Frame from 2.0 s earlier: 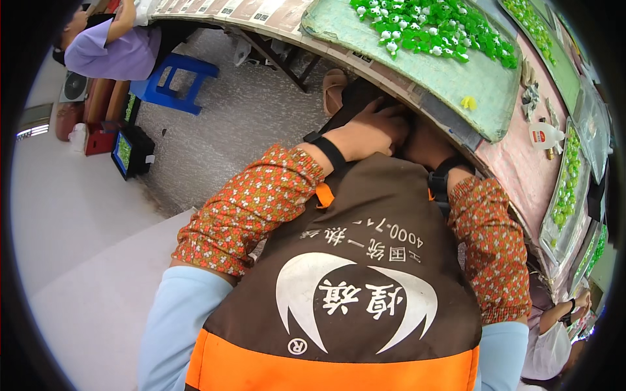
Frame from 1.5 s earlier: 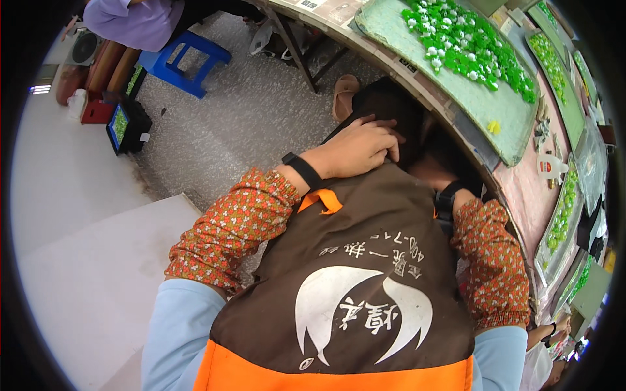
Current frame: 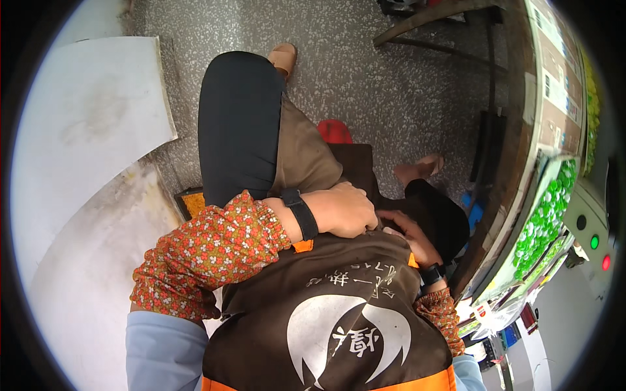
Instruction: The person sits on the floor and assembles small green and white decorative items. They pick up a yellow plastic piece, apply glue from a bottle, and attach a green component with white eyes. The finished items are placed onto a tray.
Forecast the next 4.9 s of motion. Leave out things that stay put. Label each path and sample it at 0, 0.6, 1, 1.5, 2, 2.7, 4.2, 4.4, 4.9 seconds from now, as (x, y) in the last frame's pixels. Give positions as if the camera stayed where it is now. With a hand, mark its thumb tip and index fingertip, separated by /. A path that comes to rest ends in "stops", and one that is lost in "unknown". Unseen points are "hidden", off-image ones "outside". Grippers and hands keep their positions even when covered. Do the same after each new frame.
left hand: (362, 231)/(363, 230) (369, 206)/(368, 203) (337, 236)/(340, 229) (321, 228)/(333, 216) (346, 222)/(341, 220) (357, 203)/(356, 199) (227, 128)/(238, 131) (185, 124)/(191, 128) (164, 45)/(161, 56)
right hand: (383, 231)/(379, 215) (407, 214)/(406, 209) (416, 221)/(415, 213) (404, 237)/(403, 225) (377, 245)/(380, 236) (400, 251)/(405, 239) (418, 266)/(417, 261) (416, 261)/(414, 256) (412, 264)/(411, 259)

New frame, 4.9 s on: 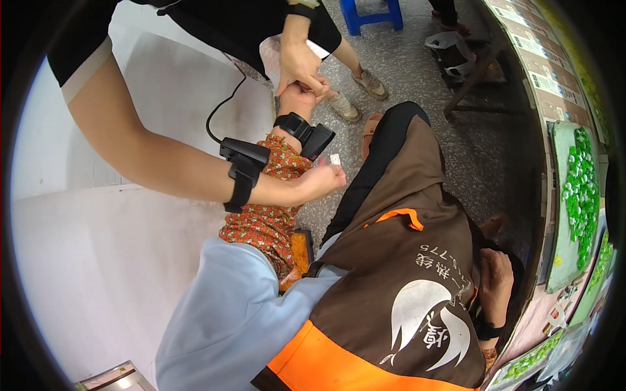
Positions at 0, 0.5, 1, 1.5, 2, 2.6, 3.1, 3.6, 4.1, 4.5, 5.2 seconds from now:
left hand: (303, 85)/(302, 91) (300, 69)/(298, 75) (305, 103)/(309, 105) (317, 139)/(322, 138) (319, 132)/(330, 138) (298, 133)/(317, 137) (323, 153)/(330, 147) (301, 76)/(299, 74) (342, 78)/(344, 75) (430, 130)/(430, 129) (436, 101)/(437, 102)
right hand: (488, 261)/(486, 254) (482, 263)/(481, 255) (480, 265)/(480, 256) (479, 264)/(479, 257) (480, 265)/(479, 257) (479, 263)/(478, 256) (480, 263)/(478, 256) (479, 264)/(478, 256) (489, 264)/(489, 256) (517, 265)/(518, 253) (531, 211)/(528, 188)

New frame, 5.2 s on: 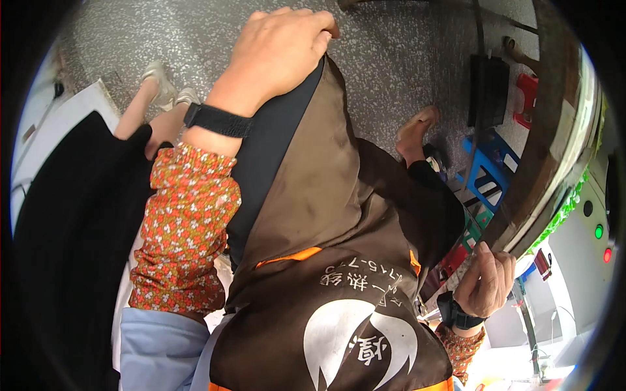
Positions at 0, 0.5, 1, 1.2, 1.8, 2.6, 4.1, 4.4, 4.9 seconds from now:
left hand: (330, 35)/(331, 32) (324, 27)/(326, 24) (314, 27)/(319, 25) (316, 25)/(326, 22) (296, 29)/(304, 25) (252, 40)/(260, 39) (217, 140)/(227, 138) (185, 164)/(193, 158) (232, 137)/(228, 136)
right hand: (482, 254)/(487, 242) (500, 222)/(505, 200) (498, 225)/(497, 204) (493, 227)/(498, 204) (495, 215)/(497, 197) (496, 202)/(498, 191) (483, 228)/(484, 206) (490, 234)/(487, 212) (342, 175)/(339, 176)

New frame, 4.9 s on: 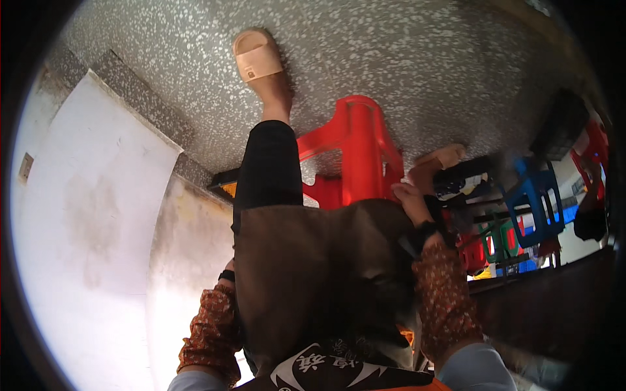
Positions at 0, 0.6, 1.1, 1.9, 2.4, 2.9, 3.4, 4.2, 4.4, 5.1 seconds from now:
small green and white toy figure with yellow shell: hidden hidden hidden hidden hidden hidden hidden (459, 390) (453, 382) (452, 378)
left hand: (275, 154)/(268, 140) (266, 51)/(258, 44) (227, 206)/(234, 197) (108, 220)/(104, 184) unknown
right hand: (396, 189)/(391, 188) (401, 149)/(400, 146) (376, 166)/(372, 166) (422, 178)/(417, 178) (435, 176)/(431, 174) (488, 174)/(487, 166) outside outside/(463, 390) (446, 382)/(459, 383) (450, 374)/(456, 383)

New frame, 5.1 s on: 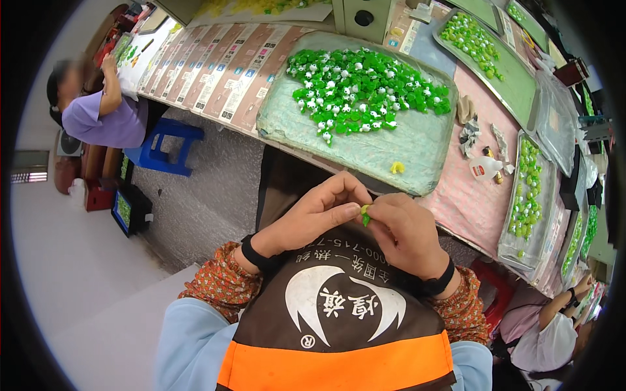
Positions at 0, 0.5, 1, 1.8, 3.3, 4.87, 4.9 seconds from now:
small green and white toy figure with yellow shell: (365, 215) (338, 196) (334, 193) (329, 190) (318, 205) hidden hidden
left hand: (358, 212)/(369, 198) (332, 193)/(343, 189) (337, 194)/(343, 179) (326, 196)/(332, 180) (310, 202)/(311, 199) (311, 191)/(316, 189) (310, 190)/(315, 188)
right hand: (370, 221)/(372, 208) (344, 213)/(344, 196) (340, 189)/(346, 185) (336, 197)/(339, 190) (328, 212)/(330, 209) (319, 209)/(325, 196) (321, 207)/(327, 196)

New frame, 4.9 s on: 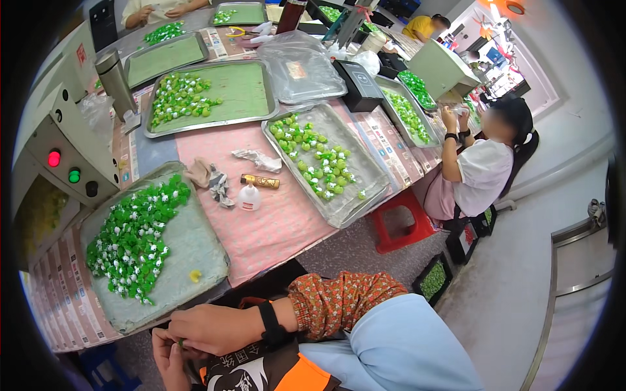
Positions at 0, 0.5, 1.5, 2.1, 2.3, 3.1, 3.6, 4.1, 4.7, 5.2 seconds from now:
small green and white toy figure with yellow shell: hidden (183, 344) (189, 370) (200, 346) (194, 334) (190, 298) (192, 294) (196, 292) (194, 293) (198, 297)
left hand: (177, 342)/(178, 337) (187, 345)/(184, 334) (189, 348)/(185, 346) (195, 345)/(192, 337) (188, 334)/(182, 324) (197, 312)/(180, 298) (198, 306)/(182, 292) (203, 305)/(188, 290) (190, 301)/(187, 288) (194, 307)/(190, 297)
right hand: (189, 348)/(183, 339) (191, 343)/(179, 341) (195, 347)/(187, 346) (210, 342)/(193, 333) (204, 339)/(186, 330) (197, 302)/(185, 286) (200, 295)/(188, 282) (204, 293)/(195, 271) (201, 292)/(193, 278) (204, 297)/(197, 286)

